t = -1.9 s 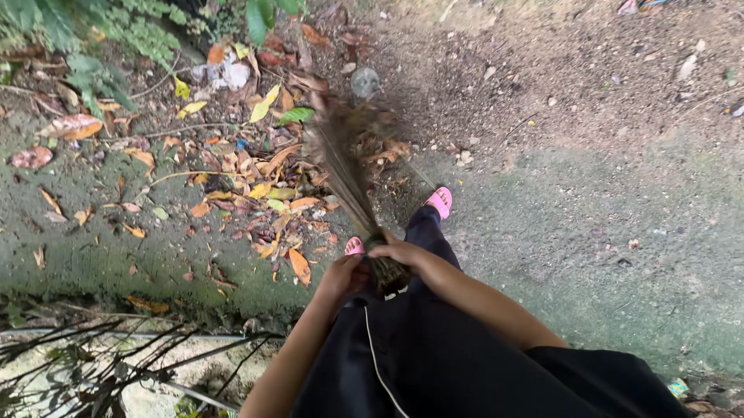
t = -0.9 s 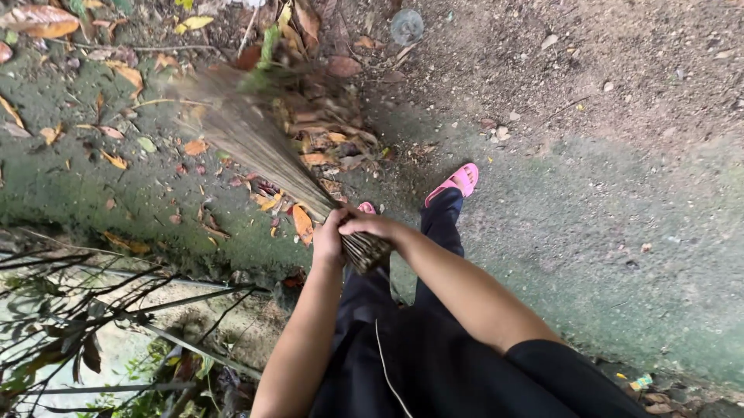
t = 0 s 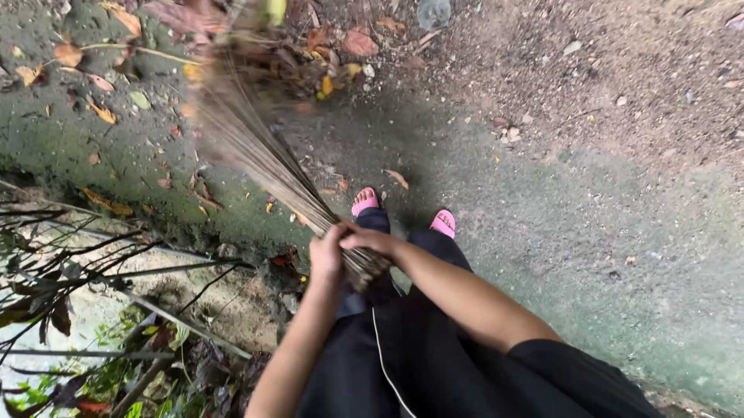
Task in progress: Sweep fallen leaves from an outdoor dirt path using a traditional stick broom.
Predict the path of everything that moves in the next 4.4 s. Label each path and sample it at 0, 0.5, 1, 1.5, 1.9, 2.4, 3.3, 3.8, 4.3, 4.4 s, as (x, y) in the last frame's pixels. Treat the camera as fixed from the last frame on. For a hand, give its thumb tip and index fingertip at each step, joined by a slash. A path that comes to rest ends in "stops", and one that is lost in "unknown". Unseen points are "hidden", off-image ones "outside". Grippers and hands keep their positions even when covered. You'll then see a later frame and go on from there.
brown stick broom: (288, 186) (414, 207) (316, 164) (352, 280) (230, 184) (398, 139) outside outside outside outside
left hand: (339, 226)/(346, 227) (405, 249)/(412, 251) (346, 229)/(339, 218) (333, 307)/(332, 308) (286, 243)/(280, 228) (393, 158)/(393, 156) outside (382, 7)/(390, 17) outside outside
right hand: (344, 241)/(331, 220) (403, 260)/(405, 239) (446, 278)/(429, 270) (439, 312)/(426, 304) (433, 271)/(419, 265) (424, 200)/(407, 197) (455, 132)/(440, 132) (449, 125)/(435, 125) (426, 156)/(416, 156) (404, 163)/(395, 160)

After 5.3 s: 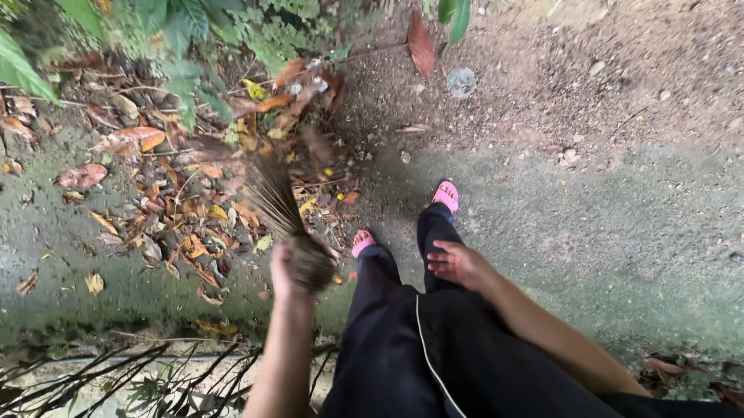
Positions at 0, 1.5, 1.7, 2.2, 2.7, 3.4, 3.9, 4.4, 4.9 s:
brown stick broom: (286, 221) (260, 192) (241, 209) (311, 262) (247, 290) (276, 306) (361, 325) (199, 317) (278, 381)
left hand: (295, 238)/(300, 228) (283, 206)/(276, 207) (283, 240)/(295, 235) (295, 287)/(309, 283) (286, 330)/(292, 317) (313, 332)/(317, 323) (350, 360)/(366, 364) (243, 352)/(243, 340) (259, 401)/(274, 402)
right hand: (447, 242)/(434, 241) (458, 242)/(446, 241) (452, 249)/(441, 249) (404, 258)/(394, 256) (421, 272)/(410, 270) (451, 308)/(440, 305) (409, 315)/(399, 312) (385, 346)/(377, 341) (372, 322)/(365, 315)

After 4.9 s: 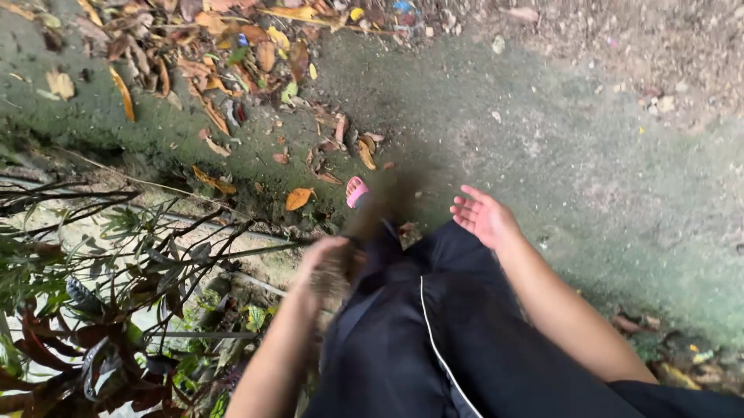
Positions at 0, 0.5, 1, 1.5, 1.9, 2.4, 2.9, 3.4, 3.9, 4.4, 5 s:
brown stick broom: (363, 226) (249, 128) (345, 15) outside outside outside outside outside outside outside outside
left hand: (340, 241)/(351, 249) (292, 192)/(290, 183) (324, 26)/(333, 34) outside outside/(465, 2) (360, 33)/(361, 40) outside outside outside outside outside
right hand: (477, 194)/(462, 188) (466, 177)/(450, 173) (485, 57)/(468, 61) (452, 38)/(437, 44) (425, 101)/(416, 96) (402, 85)/(391, 85) (396, 90)/(385, 90) (393, 78)/(382, 79) (404, 94)/(393, 93) (388, 72)/(376, 74) (393, 69)/(383, 73)

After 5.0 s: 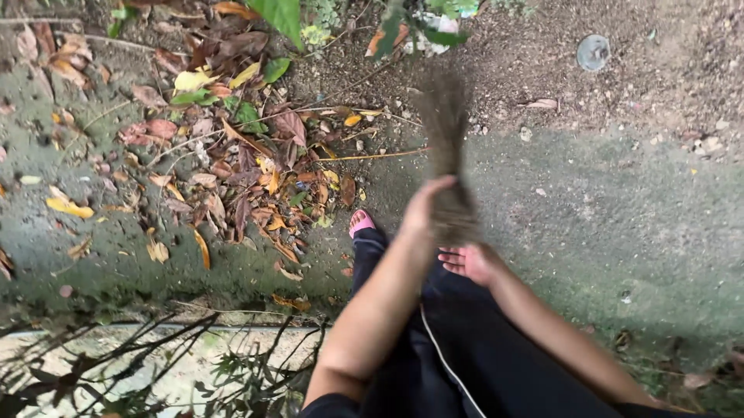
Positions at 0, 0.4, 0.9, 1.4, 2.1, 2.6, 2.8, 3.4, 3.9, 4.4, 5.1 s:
brown stick broom: (446, 163) (215, 208) (385, 255) (207, 234) (342, 301) (182, 284) (287, 277) (167, 227) (365, 210) (326, 175) (183, 124)
left hand: (443, 182)/(453, 187) (237, 220)/(245, 215) (368, 279)/(386, 286) (228, 249)/(237, 241) (320, 322)/(333, 323) (245, 318)/(246, 310) (303, 314)/(313, 303) (202, 251)/(212, 245) (331, 224)/(351, 233) (335, 207)/(344, 208) (196, 142)/(212, 138)
right hand: (465, 232)/(454, 230) (447, 241)/(434, 238) (424, 239)/(414, 240) (440, 244)/(429, 241) (429, 270)/(419, 266) (367, 282)/(360, 283) (368, 278)/(359, 278) (357, 240)/(349, 238) (384, 191)/(367, 201) (383, 192)/(379, 195) (392, 188)/(389, 188)

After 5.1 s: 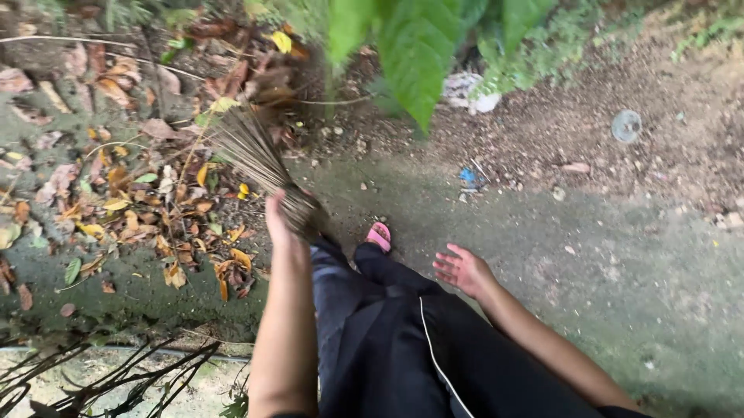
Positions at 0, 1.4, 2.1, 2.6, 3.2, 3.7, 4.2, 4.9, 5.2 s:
brown stick broom: (270, 174) (158, 215) (64, 218) (213, 258) (108, 251) (238, 184) (186, 147) (211, 70) (137, 125)
left hand: (280, 192)/(294, 189) (163, 262)/(188, 255) (113, 237)/(124, 234) (196, 286)/(215, 288) (163, 296)/(162, 281) (217, 262)/(219, 234) (212, 273)/(216, 263) (217, 230)/(214, 223) (215, 224)/(213, 218)
right hand: (455, 246)/(447, 243) (318, 238)/(314, 238) (326, 238)/(324, 237) (299, 231)/(299, 236) (299, 243)/(299, 244) (255, 219)/(254, 234) (182, 186)/(192, 195) (200, 100)/(214, 109) (178, 160)/(192, 131)

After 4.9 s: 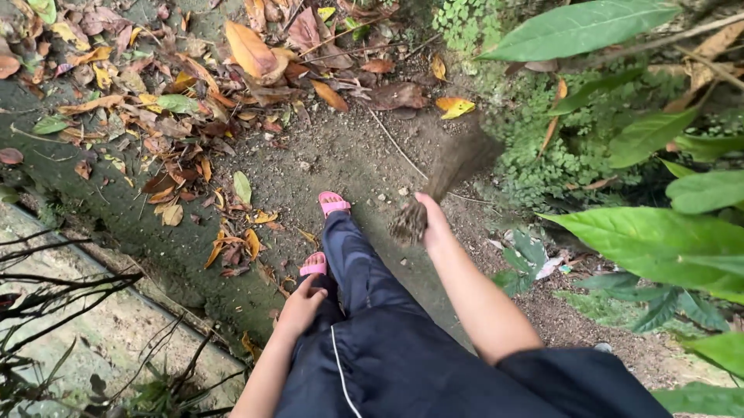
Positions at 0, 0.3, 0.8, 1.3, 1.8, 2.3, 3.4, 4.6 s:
brown stick broom: (442, 183) (337, 166) (395, 148) (346, 169) (290, 100) (337, 149) outside outside
left hand: (324, 293)/(316, 274) (328, 290)/(319, 271) (327, 286)/(317, 268) (321, 276)/(310, 258) (312, 292)/(301, 277) (313, 278)/(301, 263) (421, 366)/(408, 362) (467, 363)/(453, 360)
right hand: (413, 197)/(410, 204) (364, 241)/(375, 203) (375, 175)/(376, 174) (354, 223)/(358, 207) (310, 141)/(312, 131) (303, 173)/(315, 173) outside outside

